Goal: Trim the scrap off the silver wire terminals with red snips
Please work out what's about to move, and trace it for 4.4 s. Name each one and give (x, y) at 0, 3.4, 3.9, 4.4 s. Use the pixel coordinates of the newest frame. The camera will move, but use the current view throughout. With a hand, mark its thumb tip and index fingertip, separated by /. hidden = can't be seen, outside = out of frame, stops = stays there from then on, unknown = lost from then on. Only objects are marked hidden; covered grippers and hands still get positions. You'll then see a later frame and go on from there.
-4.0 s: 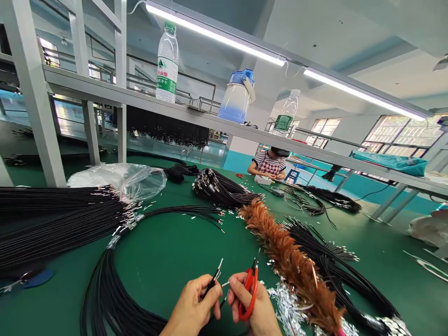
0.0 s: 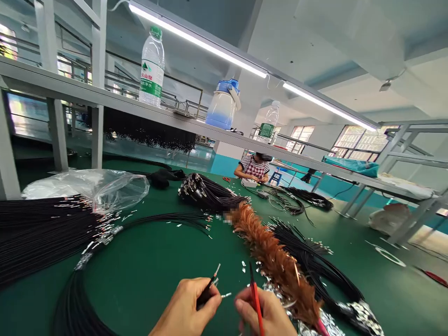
small bunch of black wires with silver terminals: (206, 291) hidden (211, 305) (210, 303)

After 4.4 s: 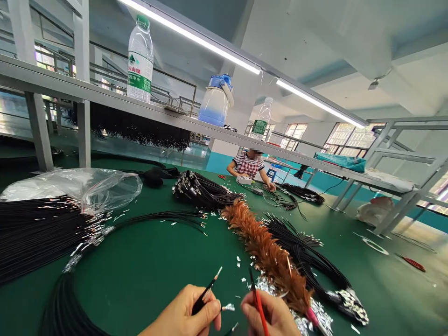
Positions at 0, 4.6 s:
small bunch of black wires with silver terminals: (202, 298) (212, 289)
left hand: (227, 301)/(218, 328) (221, 296)/(214, 303)

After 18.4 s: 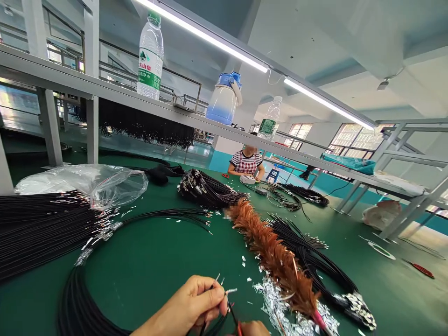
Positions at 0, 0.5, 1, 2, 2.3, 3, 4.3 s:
red-handled snips: hidden (248, 325) (253, 303) (241, 295) (232, 298) (234, 301) (240, 323)
small bunch of black wires with silver terminals: (210, 304) (212, 321) (211, 313) (208, 294) (202, 289) (209, 298) (212, 300)
left hand: (228, 290)/(224, 317) (224, 332)/outside (228, 330)/outside (220, 292)/(214, 290) (217, 290)/(215, 284) (217, 284)/(220, 297) (222, 289)/(226, 305)

